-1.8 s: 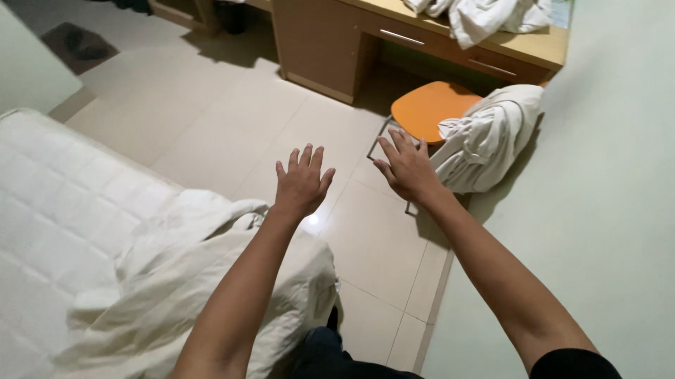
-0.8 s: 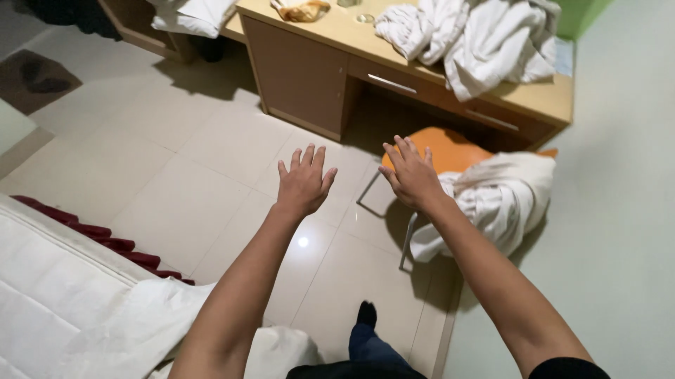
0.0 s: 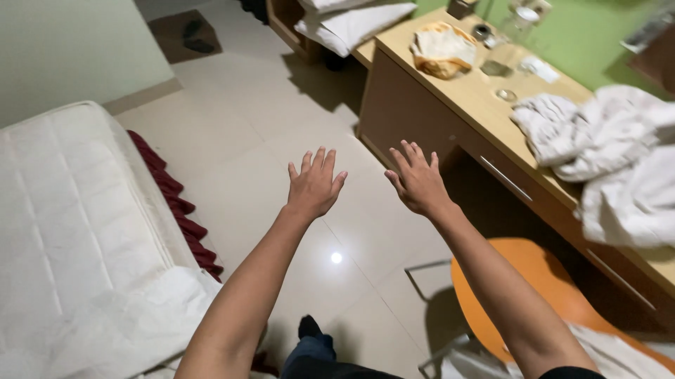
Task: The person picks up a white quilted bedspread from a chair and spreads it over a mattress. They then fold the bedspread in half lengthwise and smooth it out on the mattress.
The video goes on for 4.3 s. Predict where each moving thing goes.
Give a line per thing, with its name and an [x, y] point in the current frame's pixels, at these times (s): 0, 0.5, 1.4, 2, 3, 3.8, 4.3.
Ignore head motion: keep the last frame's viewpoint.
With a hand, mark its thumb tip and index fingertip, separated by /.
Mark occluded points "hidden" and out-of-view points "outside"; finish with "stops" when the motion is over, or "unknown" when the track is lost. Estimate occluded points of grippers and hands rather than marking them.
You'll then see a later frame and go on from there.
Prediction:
left hand: [343, 175]/[330, 151] [271, 113]/[255, 96] [148, 90]/[119, 86] [19, 112]/outside outside outside [39, 230]/[39, 257]
right hand: [387, 173]/[395, 150] [306, 102]/[308, 83] [172, 66]/[160, 51] [34, 81]/[12, 68] outside outside outside

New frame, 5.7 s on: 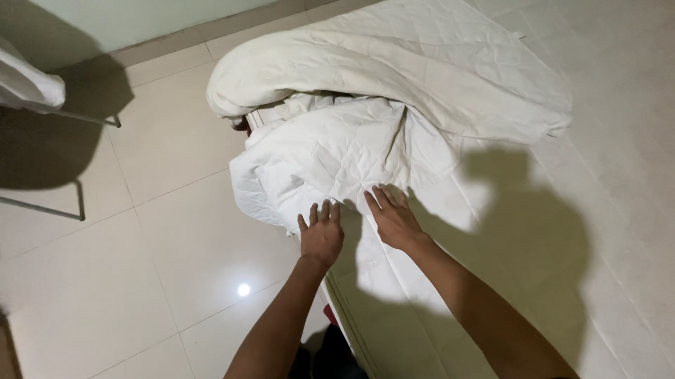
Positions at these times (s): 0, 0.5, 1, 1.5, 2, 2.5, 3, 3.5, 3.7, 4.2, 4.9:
white quilted bedspread: [374, 100] [374, 100] [374, 100] [374, 100] [397, 175] [419, 233] [428, 263] [414, 237] stops
left hand: [337, 230]/[333, 204] [353, 230]/[353, 206] [363, 216]/[368, 207] [380, 273]/[356, 268] outside/[391, 365] outside outside outside outside outside outside
right hand: [386, 221]/[370, 193] [377, 207]/[378, 206] [396, 220]/[399, 204] [423, 242]/[417, 233] [490, 346]/[479, 333] outside outside outside outside outside outside

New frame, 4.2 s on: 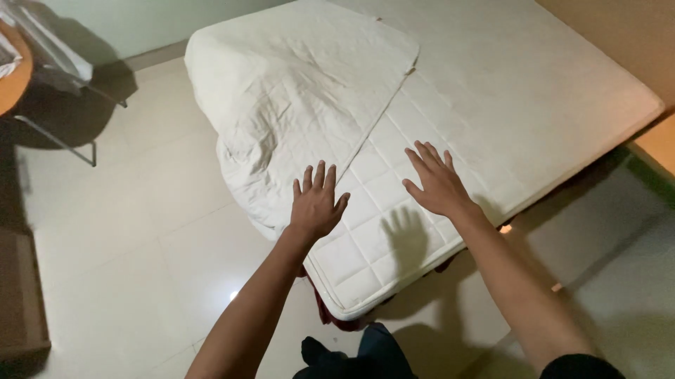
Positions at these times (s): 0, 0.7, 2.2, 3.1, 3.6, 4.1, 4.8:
left hand: [347, 195]/[330, 166] [551, 182]/[538, 149] outside outside [635, 21]/[621, 0] [580, 19]/[561, 3] [537, 35]/[515, 25]
right hand: [406, 182]/[409, 150] [606, 188]/[621, 159] outside outside [674, 16]/outside [605, 5]/outside [549, 20]/outside

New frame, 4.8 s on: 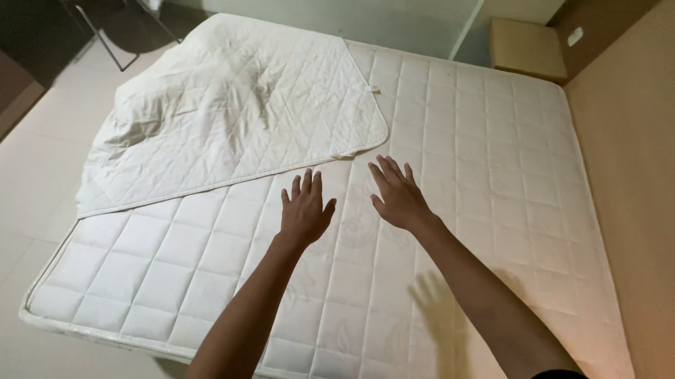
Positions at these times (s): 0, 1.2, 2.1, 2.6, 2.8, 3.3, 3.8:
white quilted bedspread: [227, 111] [227, 111] [269, 78] [260, 59] [269, 71] [296, 96] [305, 152]
left hand: [334, 203]/[316, 173] [307, 173]/[299, 159] [294, 161]/[289, 148] [293, 165]/[290, 152] [293, 166]/[289, 153] [304, 216]/[303, 197] [328, 270]/[324, 249]
right hand: [374, 198]/[373, 165] [337, 167]/[331, 152] [339, 147]/[331, 137] [344, 147]/[334, 137] [343, 152]/[336, 142] [375, 205]/[366, 190] [408, 258]/[396, 239]

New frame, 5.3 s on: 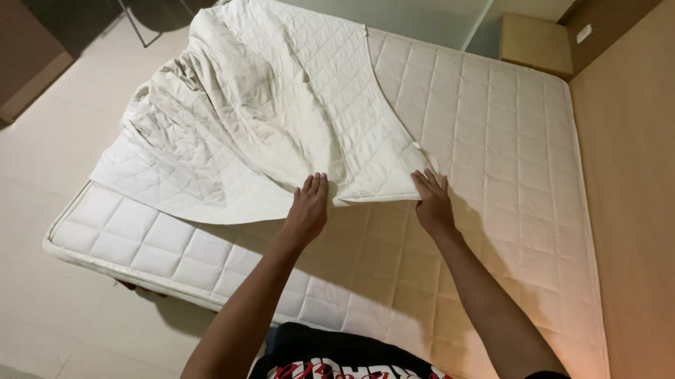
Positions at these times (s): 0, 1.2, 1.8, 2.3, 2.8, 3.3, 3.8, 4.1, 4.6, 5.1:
white quilted bedspread: [258, 121] [280, 165] [330, 194] [339, 196] [290, 137] stops
left hand: [318, 202]/[321, 175] [340, 274]/[345, 245] [415, 295]/[419, 265] [458, 317]/[467, 286] [481, 312]/[471, 274] [438, 295]/[422, 261] [340, 292]/[317, 261] [268, 292]/[241, 265] [141, 314]/[109, 293] [50, 316]/[7, 300]
right hand: [427, 199]/[414, 174] [462, 264]/[443, 241] [541, 293]/[523, 265] [583, 319]/[568, 286] [552, 300]/[553, 277] [505, 279]/[508, 253] [402, 263]/[406, 233] [331, 258]/[336, 226] [206, 266]/[211, 230] [117, 257]/[119, 223]

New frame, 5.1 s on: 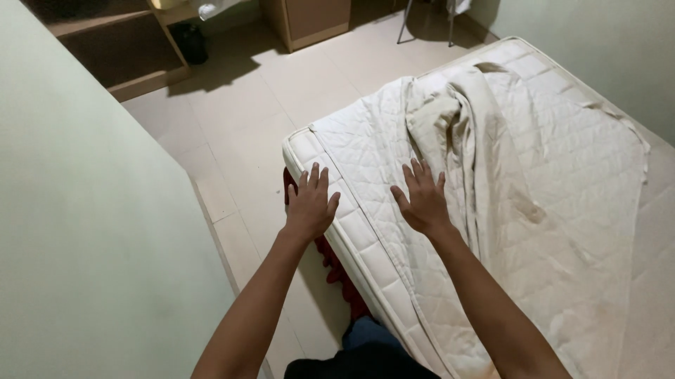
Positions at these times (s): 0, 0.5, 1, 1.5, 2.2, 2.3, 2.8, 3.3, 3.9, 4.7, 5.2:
left hand: [337, 196]/[323, 168] [321, 135]/[305, 112] [294, 98]/[283, 78] [244, 70]/[234, 51] [245, 10]/outside [248, 3]/outside outside outside outside outside outside
right hand: [394, 188]/[406, 166] [371, 125]/[383, 104] [332, 98]/[346, 80] [270, 67]/[286, 50] [269, 5]/outside outside outside outside outside outside outside

